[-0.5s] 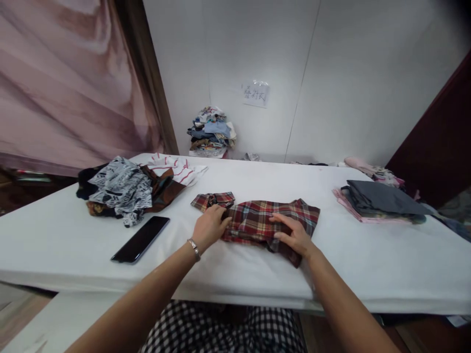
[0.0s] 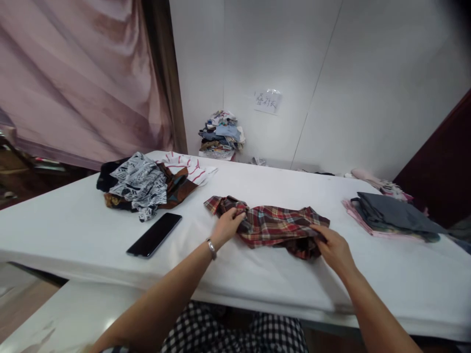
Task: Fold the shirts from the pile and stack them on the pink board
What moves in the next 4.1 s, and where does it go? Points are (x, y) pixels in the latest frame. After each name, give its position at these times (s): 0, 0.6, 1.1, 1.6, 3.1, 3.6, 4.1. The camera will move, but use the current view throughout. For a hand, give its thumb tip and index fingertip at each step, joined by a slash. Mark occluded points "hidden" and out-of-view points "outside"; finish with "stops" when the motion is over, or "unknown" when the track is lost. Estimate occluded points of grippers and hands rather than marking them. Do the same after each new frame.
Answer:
red and brown plaid shirt: (271, 226) (265, 234) (259, 204) (275, 179) (280, 147) (275, 214) (271, 210)
left hand: (243, 214)/(240, 220) (242, 230)/(245, 227) unknown
right hand: (315, 240)/(305, 228) (247, 209)/(252, 215) (253, 169)/(250, 163) (322, 127)/(321, 124) (321, 189)/(312, 172) (332, 227)/(337, 215) (341, 227)/(354, 221)

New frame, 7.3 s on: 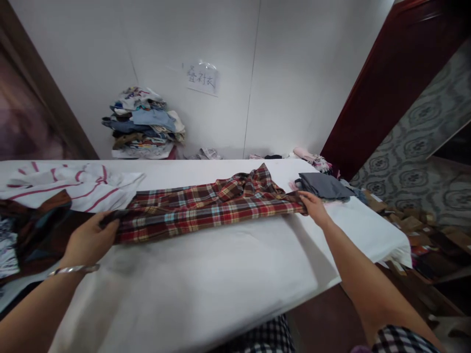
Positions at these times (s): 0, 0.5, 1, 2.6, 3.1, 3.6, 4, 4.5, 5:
red and brown plaid shirt: (213, 206) (222, 225) (220, 218) hidden (214, 227) (212, 227) (222, 225) (221, 228) (225, 224)
left hand: (120, 222)/(118, 219) (130, 247)/(125, 244) (127, 225)/(124, 218) unknown
right hand: (299, 198)/(296, 194) (309, 220)/(304, 216) (296, 210)/(294, 205) unknown

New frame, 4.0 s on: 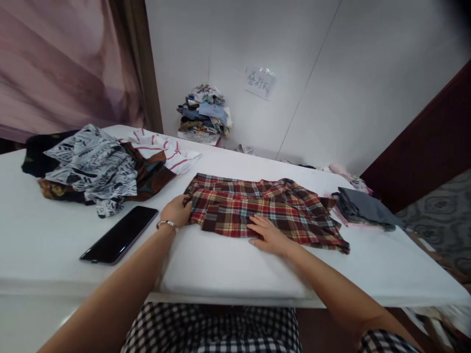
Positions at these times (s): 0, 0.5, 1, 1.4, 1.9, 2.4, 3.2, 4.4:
red and brown plaid shirt: (261, 209) (261, 210) (265, 208) (266, 207) (261, 209) (250, 208) (257, 208) (255, 206)
left hand: (191, 202)/(191, 198) (189, 204)/(189, 198) (190, 204)/(190, 198) (192, 203)/(191, 199) (204, 205)/(194, 199) (199, 200)/(194, 194) (219, 217)/(220, 215) (225, 219)/(223, 215)
right hand: (252, 242)/(247, 225) (235, 230)/(228, 226) (228, 210)/(223, 205) (226, 188)/(222, 188) (225, 216)/(220, 207) (328, 252)/(320, 235) (343, 241)/(340, 227) (340, 232)/(337, 218)

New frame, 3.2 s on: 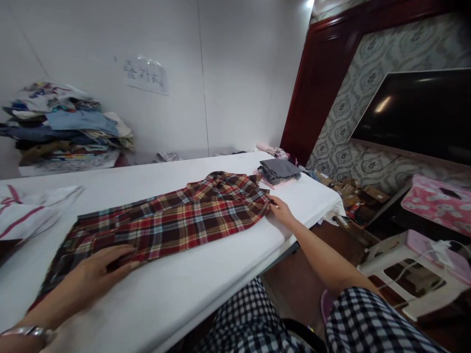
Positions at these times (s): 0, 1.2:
left hand: (131, 261)/(137, 255) (144, 257)/(145, 251)

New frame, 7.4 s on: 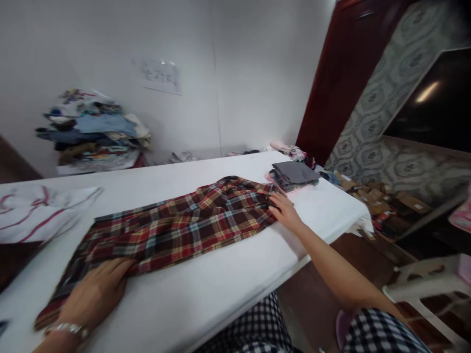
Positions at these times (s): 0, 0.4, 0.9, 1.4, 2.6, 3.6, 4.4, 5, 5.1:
red and brown plaid shirt: (188, 226) (197, 222) (195, 242) (194, 241) (189, 246) (179, 251) (185, 249) (180, 251) (176, 251)
left hand: (123, 274)/(136, 262) (113, 271)/(130, 259) (101, 326)/(128, 298) (151, 261)/(155, 248) (175, 235)/(166, 226) (105, 241)/(127, 225) (107, 251)/(105, 233) (105, 243)/(111, 244) (97, 238)/(103, 239)
right hand: (270, 211)/(267, 201) (262, 223)/(255, 221) (265, 242)/(257, 235) (219, 219)/(206, 212) (207, 184)/(210, 187) (201, 224)/(197, 228) (188, 198)/(186, 200) (278, 201)/(279, 196) (277, 204)/(279, 198)

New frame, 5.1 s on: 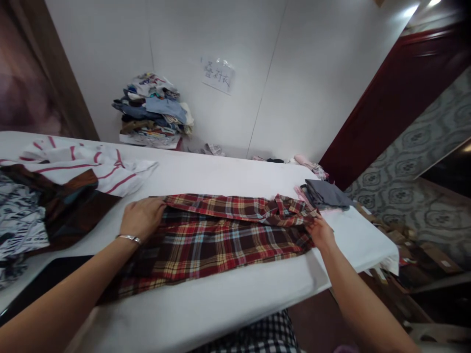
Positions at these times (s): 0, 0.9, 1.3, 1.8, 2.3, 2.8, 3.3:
red and brown plaid shirt: (221, 235) (229, 236) (232, 237) (228, 237) (228, 236) (238, 235) (235, 234)
left hand: (165, 205)/(164, 207) (142, 256)/(151, 254) (181, 235)/(178, 230) (212, 202)/(215, 206) (235, 192)/(227, 192) (250, 183)/(246, 182) (192, 221)/(183, 214)
right hand: (313, 218)/(315, 213) (334, 241)/(336, 233) (319, 204)/(322, 201) (267, 188)/(261, 184) (259, 223)/(251, 222) (263, 226)/(256, 221) (281, 206)/(274, 198)

